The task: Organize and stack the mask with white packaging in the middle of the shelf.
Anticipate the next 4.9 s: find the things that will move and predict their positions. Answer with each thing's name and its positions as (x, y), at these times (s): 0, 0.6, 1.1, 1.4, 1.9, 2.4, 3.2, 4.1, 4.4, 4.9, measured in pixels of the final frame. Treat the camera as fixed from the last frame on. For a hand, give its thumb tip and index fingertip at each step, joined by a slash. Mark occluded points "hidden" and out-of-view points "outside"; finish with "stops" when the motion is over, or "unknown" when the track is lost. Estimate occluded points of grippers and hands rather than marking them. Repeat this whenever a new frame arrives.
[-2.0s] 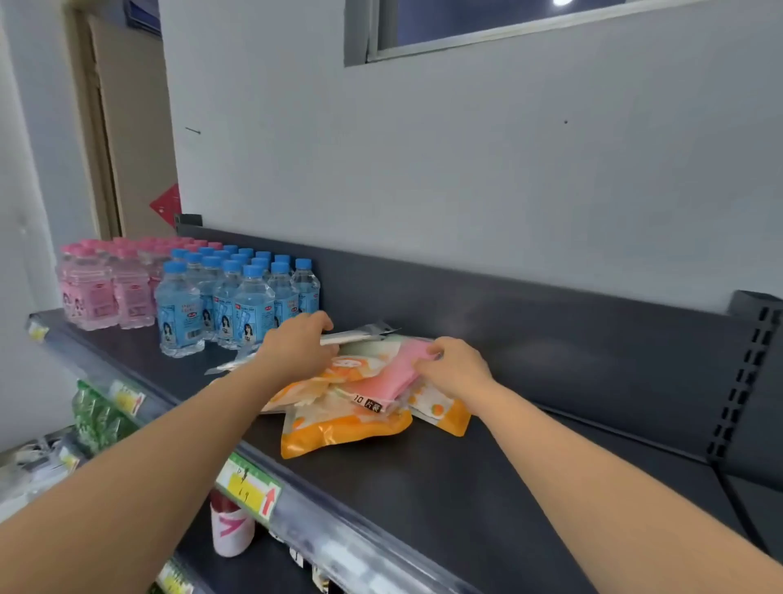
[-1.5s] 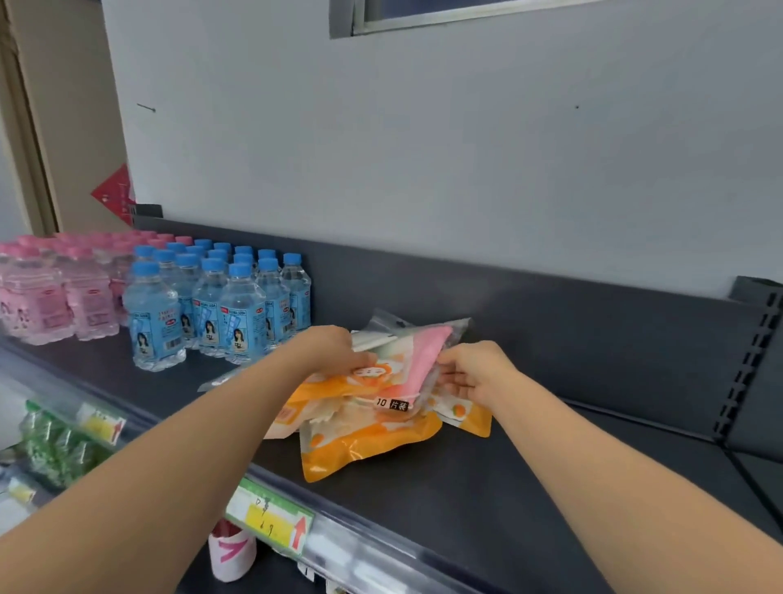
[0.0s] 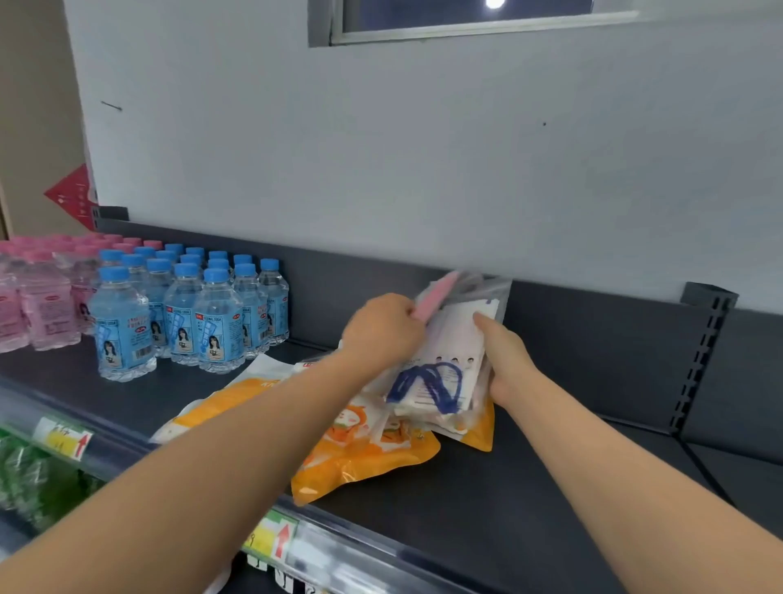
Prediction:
stack of clear mask packs: (443, 349) (456, 369) (449, 397) (449, 395) (448, 392) (491, 367) (478, 367) (532, 347) (541, 349) (575, 370)
white mask pack with green label: hidden hidden hidden hidden (368, 299) (443, 368) (467, 360) (519, 347) (528, 360) (567, 373)
left hand: (422, 316)/(412, 339) (343, 342)/(346, 347) (381, 364)/(340, 355) (363, 346)/(346, 346) (403, 236)/(398, 241) (457, 230)/(457, 240) (343, 390)/(337, 363) (412, 320)/(388, 297) (505, 367)/(502, 324) (548, 401)/(543, 354)
right hand: (467, 312)/(459, 325) (476, 353)/(474, 335) (467, 377)/(460, 366) (463, 377)/(455, 369) (459, 376)/(456, 362) (480, 339)/(477, 321) (482, 357)/(482, 320) (539, 345)/(547, 301) (557, 368)/(551, 327) (565, 411)/(570, 355)

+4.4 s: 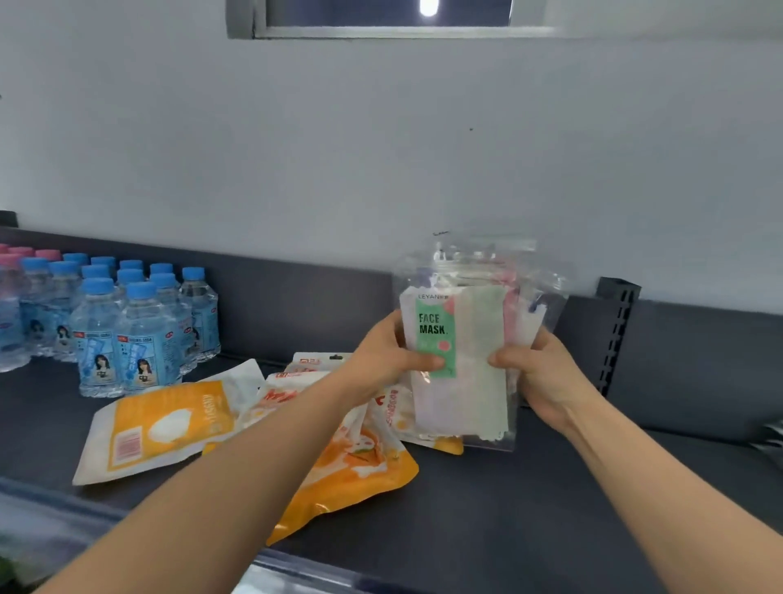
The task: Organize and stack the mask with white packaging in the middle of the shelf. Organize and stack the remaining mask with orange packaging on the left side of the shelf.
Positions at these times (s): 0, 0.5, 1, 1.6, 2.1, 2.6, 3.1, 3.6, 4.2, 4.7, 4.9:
stack of clear mask packs: (471, 349) (503, 367) (736, 392) outside outside outside hidden hidden hidden hidden hidden
white mask pack with green label: (459, 361) (496, 371) (725, 383) outside outside outside hidden hidden hidden hidden hidden
stack of orange mask packs: (349, 459) (349, 459) (349, 459) (349, 459) (349, 459) (349, 459) (349, 459) (321, 443) (361, 390) (386, 382) (392, 379)
single orange mask pack: (165, 423) (165, 423) (165, 423) (165, 423) (165, 423) (165, 423) (165, 423) (165, 423) (165, 423) (184, 415) (172, 409)
left hand: (440, 368)/(436, 326) (482, 399)/(477, 353) (715, 364)/(686, 373) outside outside (740, 412)/(665, 415) (361, 401)/(342, 386) (288, 415)/(236, 390) (327, 400)/(274, 362) (290, 408)/(250, 384) (252, 392)/(238, 395)
right hand: (489, 365)/(482, 326) (497, 407)/(501, 352) (745, 382)/(758, 373) outside outside (777, 400)/(757, 388) (448, 422)/(449, 412) (343, 419)/(363, 399) (409, 372)/(398, 366) (408, 356)/(413, 348) (411, 352)/(414, 346)

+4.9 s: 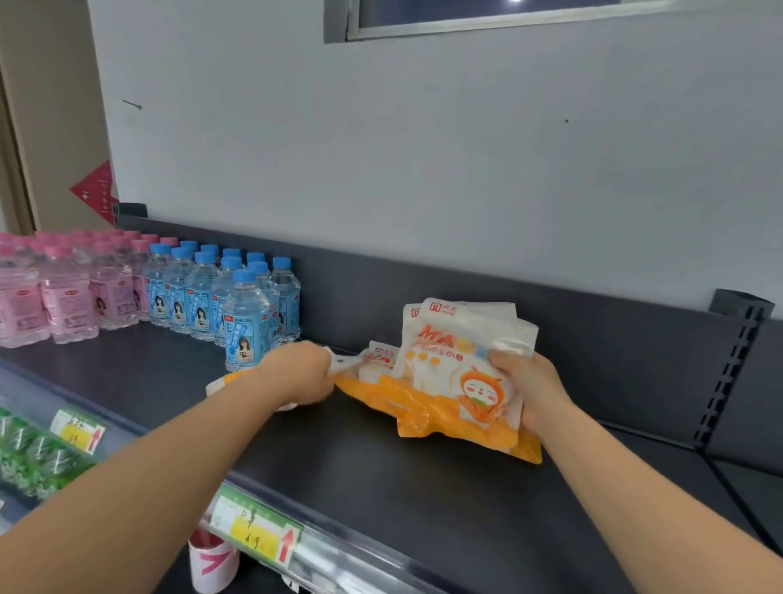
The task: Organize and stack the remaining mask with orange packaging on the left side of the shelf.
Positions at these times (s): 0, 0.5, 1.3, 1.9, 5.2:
stack of orange mask packs: (465, 380) (514, 371) (491, 425) (483, 429) outside
single orange mask pack: (263, 383) (392, 329) (362, 327) (352, 329) hidden
left hand: (330, 377)/(317, 378) (367, 270)/(371, 283) (331, 276)/(331, 275) (315, 277)/(319, 274) outside
right hand: (485, 354)/(488, 348) (535, 355)/(532, 353) (498, 384)/(498, 385) (489, 381)/(487, 379) unknown

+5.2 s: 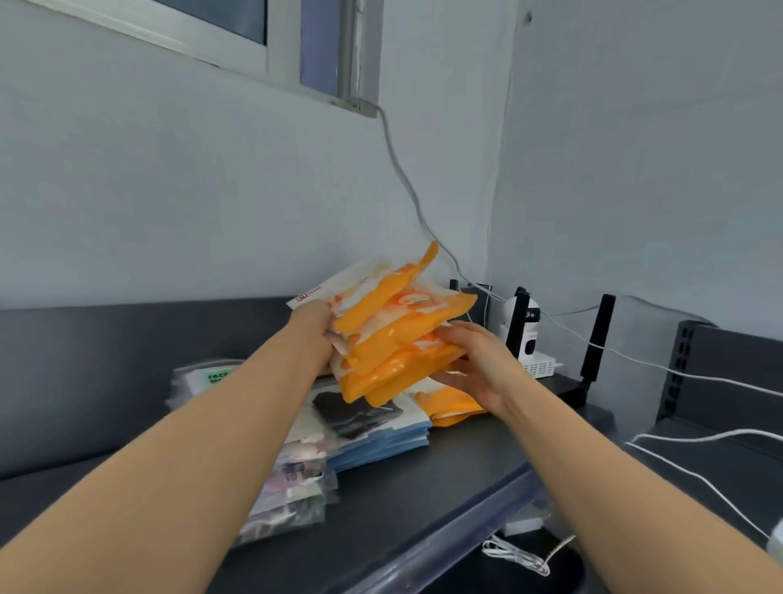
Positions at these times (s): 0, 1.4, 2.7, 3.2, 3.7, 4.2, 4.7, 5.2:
stack of orange mask packs: (389, 328) (441, 359) (430, 350) (438, 353) (441, 326) (405, 353) (421, 409) (424, 406)
single orange mask pack: (367, 288) (426, 330) (418, 322) (423, 327) (436, 305) (404, 332) (422, 420) (425, 412)
left hand: (337, 316)/(343, 316) (423, 326)/(408, 340) (430, 345)/(405, 343) (433, 338)/(418, 335) (442, 326)/(422, 309) (405, 368)/(383, 334) (412, 461)/(381, 379) (427, 469)/(392, 400)
right hand: (429, 333)/(435, 326) (462, 336)/(462, 345) (450, 324)/(471, 334) (452, 333)/(460, 330) (476, 306)/(452, 316) (437, 354)/(419, 347) (429, 457)/(419, 405) (440, 470)/(433, 399)

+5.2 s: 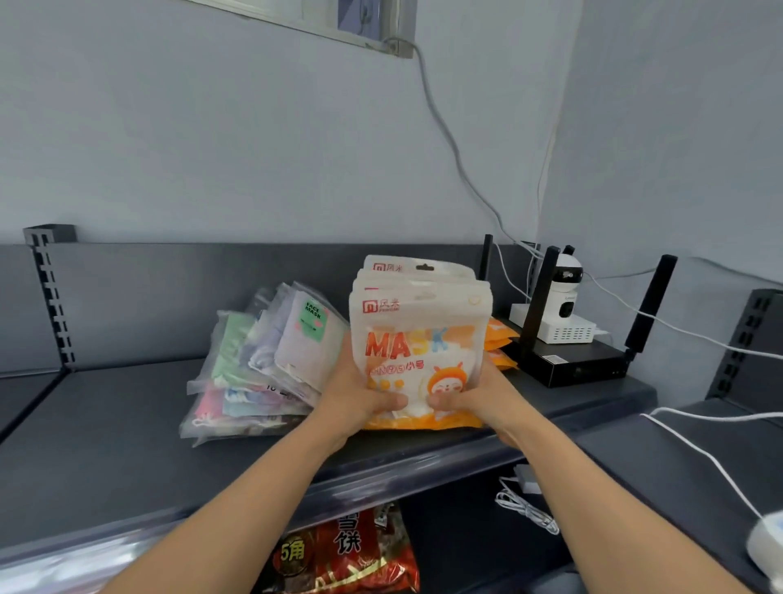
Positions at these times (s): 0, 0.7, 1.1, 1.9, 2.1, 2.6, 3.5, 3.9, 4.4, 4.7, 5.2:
stack of orange mask packs: (418, 349) (425, 352) (437, 316) (383, 285) (361, 298) (331, 299) outside outside outside outside outside
single orange mask pack: (418, 355) (425, 361) (437, 316) (383, 285) (360, 298) (331, 299) outside outside outside outside outside
left hand: (410, 404)/(388, 341) (410, 413)/(391, 346) (408, 370)/(394, 331) (338, 293)/(348, 302) (317, 302)/(322, 313) (291, 302)/(287, 312) outside outside outside outside outside
right hand: (422, 407)/(434, 346) (436, 415)/(440, 353) (442, 359)/(446, 322) (425, 278)/(422, 297) (399, 289)/(400, 305) (370, 290)/(374, 304) outside outside outside outside outside

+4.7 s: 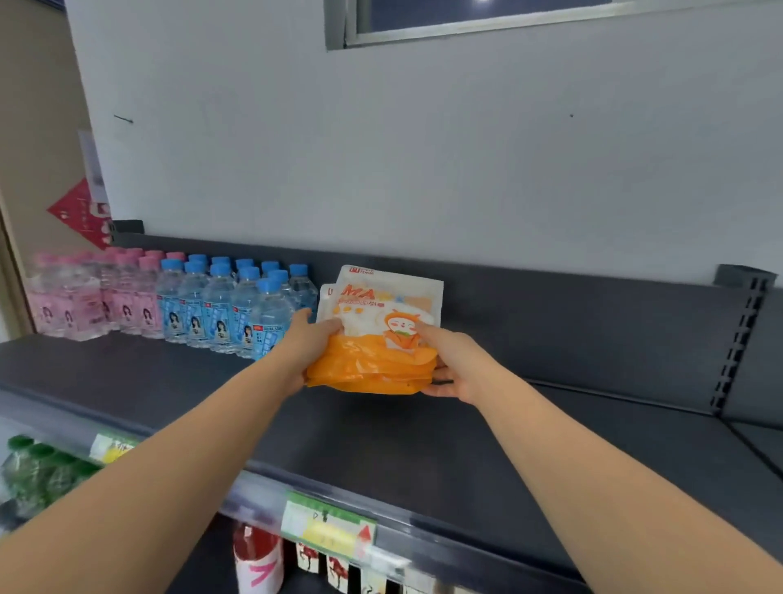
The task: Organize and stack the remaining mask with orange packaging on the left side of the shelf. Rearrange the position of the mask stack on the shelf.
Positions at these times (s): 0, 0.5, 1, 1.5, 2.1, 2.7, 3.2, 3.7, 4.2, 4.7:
stack of orange mask packs: (377, 333) (352, 352) (355, 351) (354, 353) (354, 352) (349, 355) hidden hidden hidden hidden
single orange mask pack: (379, 328) (355, 345) (356, 339) (355, 334) (355, 330) (353, 333) hidden hidden hidden hidden
left hand: (341, 318)/(317, 313) (315, 328)/(308, 327) (367, 390)/(365, 334) (329, 400)/(349, 328) (356, 393)/(362, 312) (588, 381)/(567, 363) outside outside outside outside
right hand: (411, 325)/(414, 340) (382, 347)/(388, 359) (382, 348)/(388, 363) (390, 326)/(394, 368) (404, 332)/(403, 361) (645, 385)/(650, 383) outside outside outside outside

